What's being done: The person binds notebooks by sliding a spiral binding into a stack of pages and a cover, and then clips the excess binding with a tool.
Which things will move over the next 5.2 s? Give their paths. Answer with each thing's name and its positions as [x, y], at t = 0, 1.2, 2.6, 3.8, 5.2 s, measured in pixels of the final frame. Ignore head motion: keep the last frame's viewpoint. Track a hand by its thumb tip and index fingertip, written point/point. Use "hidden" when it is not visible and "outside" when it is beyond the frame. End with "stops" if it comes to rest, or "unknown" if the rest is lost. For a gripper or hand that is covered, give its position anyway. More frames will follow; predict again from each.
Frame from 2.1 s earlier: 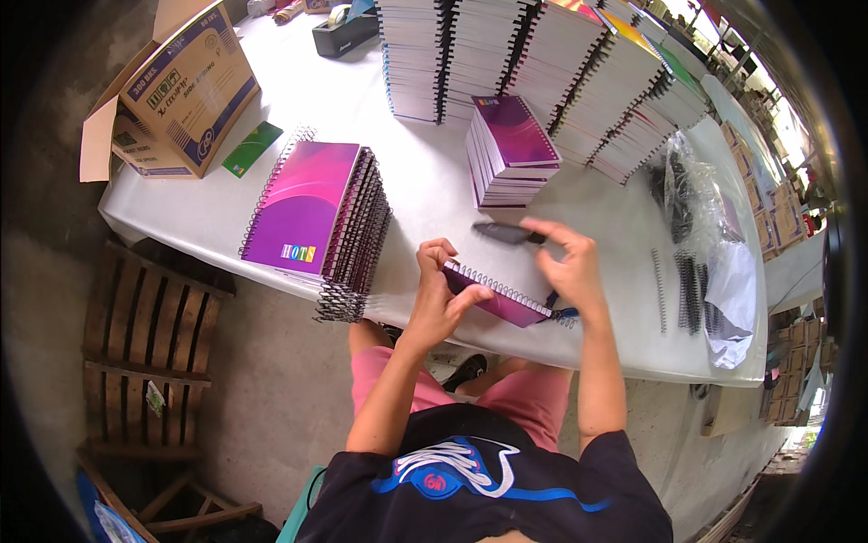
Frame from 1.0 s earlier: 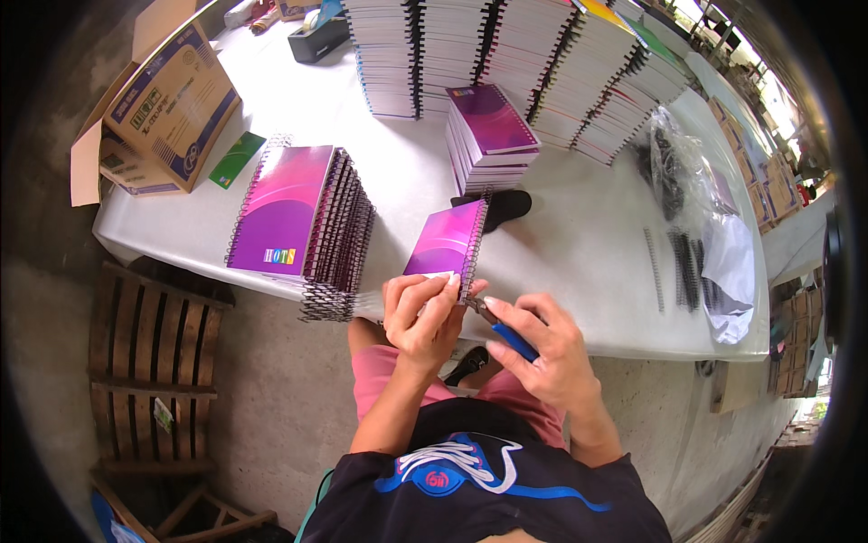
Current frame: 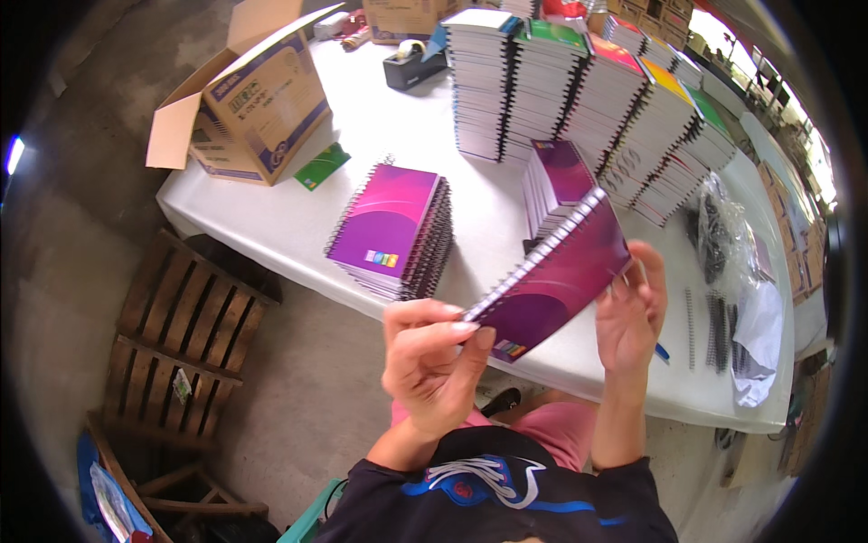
purple spiral notebook: [553, 281] [387, 220] stops
purple spiral notebook: [563, 170] [563, 170] [566, 221] [532, 324] [535, 343]
black rubber pad: [562, 253] [562, 253] [562, 253] [562, 253] [551, 267]
black spiral coil: [689, 327] [689, 327] [689, 327] [614, 326] [604, 367]
left hand: [486, 332]/[455, 318] [352, 264]/[341, 223] [514, 405]/[463, 369] [569, 339]/[547, 328] [560, 359]/[534, 333]
right hand: [616, 285]/[628, 226] [424, 186]/[417, 161] [578, 245]/[594, 228] [617, 336]/[612, 314] [571, 279]/[565, 250]

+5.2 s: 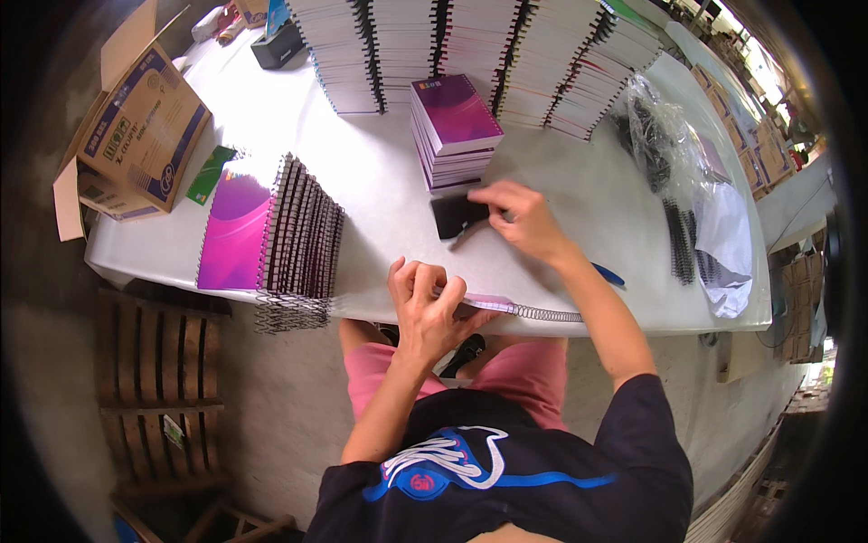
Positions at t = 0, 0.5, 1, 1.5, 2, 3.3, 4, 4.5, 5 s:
purple spiral notebook: [458, 303] [468, 296] [470, 291] [473, 291] [466, 287] [480, 289] [444, 242] [451, 250] [412, 277]
black rubber pad: [460, 213] [532, 230] [511, 281] [539, 292] [564, 293] [507, 216] stops
blue-handled cutting pliers: [606, 274] [606, 274] [606, 274] [606, 274] [606, 274] [606, 274] [486, 314] [522, 306] [587, 280]
black spiral coil: [545, 314] [548, 311] [550, 317] [537, 316] [528, 312] [493, 275] [464, 238] [451, 221] [381, 246]
left hand: [493, 312]/[454, 292] [506, 306]/[458, 286] [508, 308]/[463, 282] [507, 312]/[466, 280] [505, 308]/[463, 273] [466, 277]/[440, 250] [447, 281]/[445, 266] [413, 263]/[381, 243] [369, 344]/[302, 341]
right hand: [489, 220]/[473, 190] [531, 245]/[529, 227] [535, 292]/[532, 283] [531, 284]/[518, 271] [520, 282]/[516, 274] [557, 251]/[561, 209] [482, 338]/[475, 304] [521, 317]/[517, 286] [499, 252]/[514, 170]

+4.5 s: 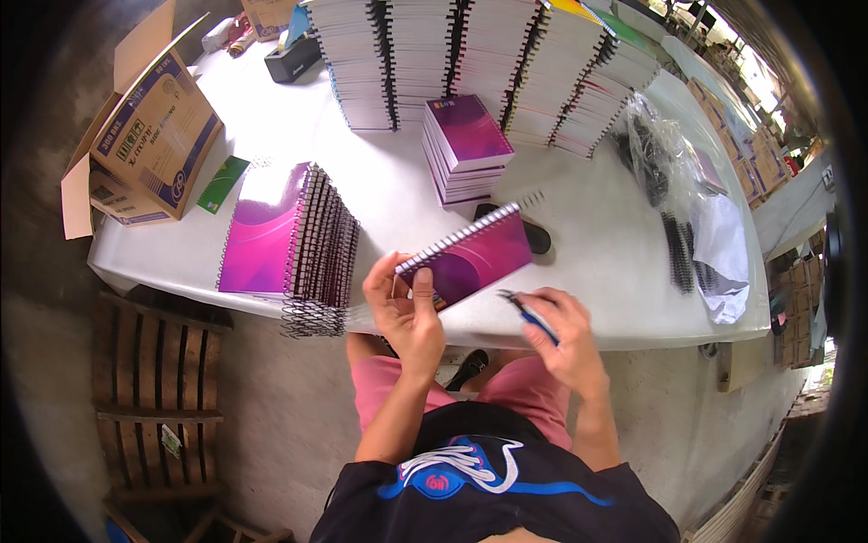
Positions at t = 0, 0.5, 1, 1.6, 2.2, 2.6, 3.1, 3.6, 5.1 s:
purple spiral notebook: [468, 261] [444, 280] [257, 237] [260, 227] stops
purple spiral notebook: [468, 128] [468, 128] [468, 128] [478, 127] [479, 107] [485, 276] [480, 284] [478, 287] [468, 284]
blue-handled cutting pliers: [532, 315] [593, 289] stops
black spiral coil: [468, 233] [416, 251] [229, 231] [229, 225] [229, 225] [229, 225] hidden hidden hidden
bunch of black spiral coils: [677, 252] [677, 252] [677, 252] [677, 252] [677, 252] [677, 252] [677, 252] [658, 256] [624, 246]
left hand: [429, 274]/[399, 254] [398, 345]/[334, 342] [233, 291]/[213, 258] [196, 338]/[178, 299] [417, 439]/[380, 427] [511, 297]/[499, 250] [525, 290]/[495, 277] [518, 288]/[490, 279] [512, 291]/[485, 271]
right hand: [531, 326]/[526, 297] [516, 261]/[528, 186] [293, 192]/[288, 145] [490, 130]/[511, 119] [491, 120]/[505, 108] [517, 276]/[505, 248] [662, 249]/[680, 237] [657, 240]/[672, 230] [540, 297]/[530, 283]

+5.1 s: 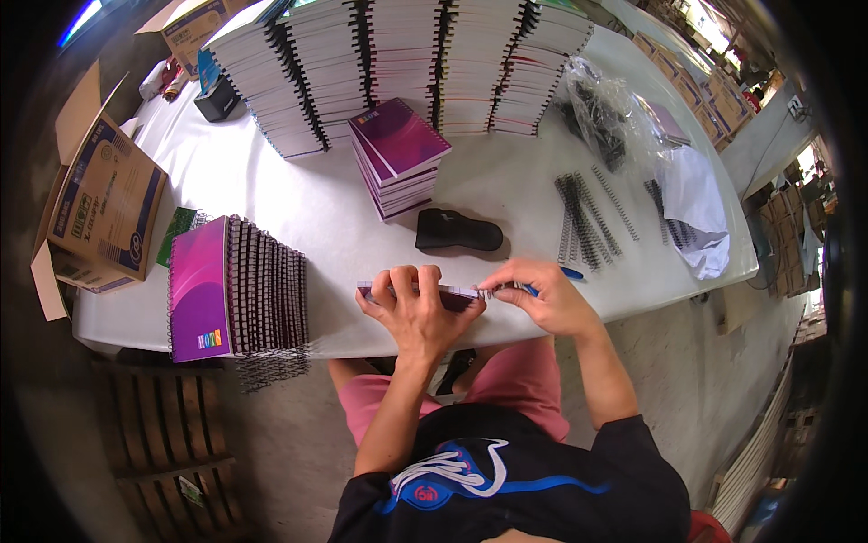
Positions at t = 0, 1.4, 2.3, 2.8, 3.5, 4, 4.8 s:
purple spiral notebook: [423, 296] [440, 307] [439, 295] [445, 293] [424, 261] [416, 264] [411, 256]
black rubber pad: [458, 231] [505, 317] [427, 275] [414, 270] [431, 229] stops
blue-handled cutting pliers: [549, 278] [549, 278] [549, 278] [549, 278] [534, 281] [448, 341] [450, 349]
black spiral coil: [505, 288] [461, 302] [482, 296] [472, 288] [433, 251] [424, 256] [426, 246]
left hand: [470, 294]/[436, 280] [465, 315]/[426, 293] [460, 306]/[384, 264] [448, 296]/[384, 268] [412, 287]/[393, 272] [410, 296]/[393, 287] [415, 304]/[403, 301]
right hand: [498, 297]/[484, 285] [499, 293]/[491, 285] [452, 277]/[437, 267] [445, 264]/[425, 250] [524, 306]/[534, 285] [446, 357]/[450, 305] [443, 359]/[435, 329]

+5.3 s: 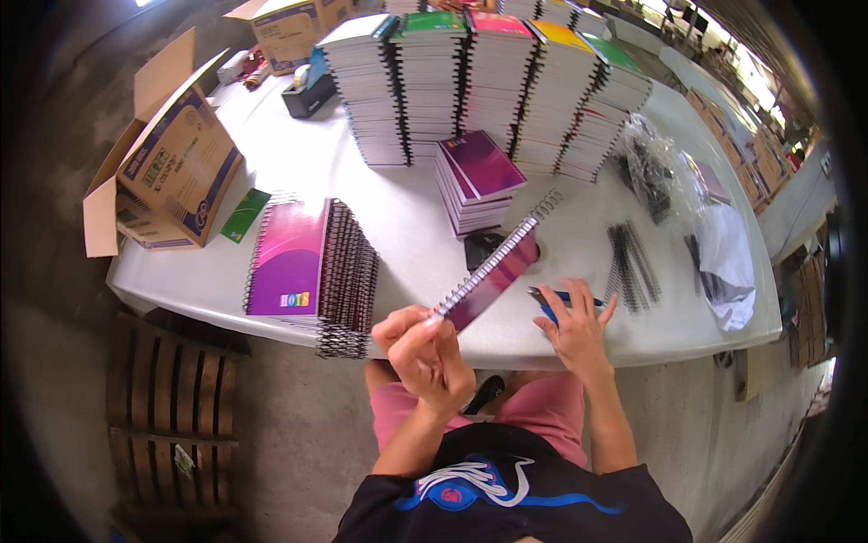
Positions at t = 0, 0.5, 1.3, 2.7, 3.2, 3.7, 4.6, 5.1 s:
purple spiral notebook: [491, 281] [346, 246] [287, 252] stops
purple spiral notebook: [481, 164] [481, 164] [481, 164] [476, 305] [471, 305] [473, 302] [474, 306] [483, 307]
black rubber pad: [491, 248] [491, 248] [491, 248] [491, 248] [491, 248] [491, 248] [491, 248] [564, 245]
blue-handled cutting pliers: [555, 301] [580, 299] stops
black spiral coil: [496, 257] [295, 244] [322, 249] [324, 256] stops
black spiral coil: hidden hidden hidden [646, 260] [551, 295] [540, 298] [538, 311] [555, 321]
left hand: [447, 322]/[428, 324] [264, 364]/[220, 348] [273, 296]/[258, 268] [517, 308]/[486, 300] [515, 307]/[487, 296] [520, 309]/[489, 297] [513, 315]/[487, 295] [522, 321]/[482, 305]
right hand: [538, 318]/[552, 282] [405, 186]/[398, 140] [307, 201]/[289, 162] [644, 267]/[646, 240] [554, 295]/[541, 278] [533, 305]/[526, 292] [538, 311]/[524, 292] [563, 260]/[548, 237]

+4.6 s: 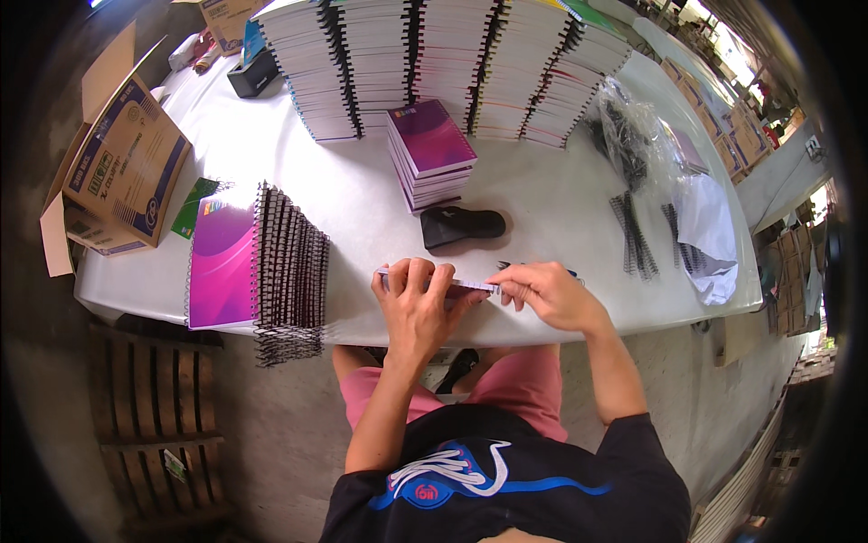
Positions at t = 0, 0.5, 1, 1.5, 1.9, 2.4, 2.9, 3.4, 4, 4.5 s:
purple spiral notebook: [437, 286] [445, 287] [451, 288] [438, 284] [440, 281] [456, 286] [453, 280] [420, 257] [421, 243] [443, 269]
black rubber pad: [462, 225] [534, 217] [546, 287] [489, 303] [502, 295] [413, 260] [503, 215] stops
blue-handled cutting pliers: [534, 269] [534, 269] [534, 269] [534, 269] [534, 269] [534, 269] [534, 269] [464, 298] [450, 335] [560, 275]
black spiral coil: [507, 291] [526, 300] [532, 315] [527, 324] [461, 289] [483, 291] [457, 262] [428, 247] [433, 235] [439, 250]
left hand: [479, 295]/[449, 274] [489, 302]/[444, 286] [483, 302]/[445, 284] [478, 301]/[437, 278] [477, 300]/[423, 260] [475, 298]/[406, 248] [423, 264]/[406, 262] [419, 278]/[346, 250] [418, 280]/[350, 271] [365, 340]/[301, 300]
right hand: [507, 291]/[491, 270] [534, 234]/[515, 209] [522, 283]/[515, 282] [500, 279]/[487, 272] [488, 270]/[472, 267] [460, 264]/[438, 252] [533, 254]/[540, 217] [470, 328]/[461, 292] [469, 337]/[445, 306] [507, 274]/[513, 218]

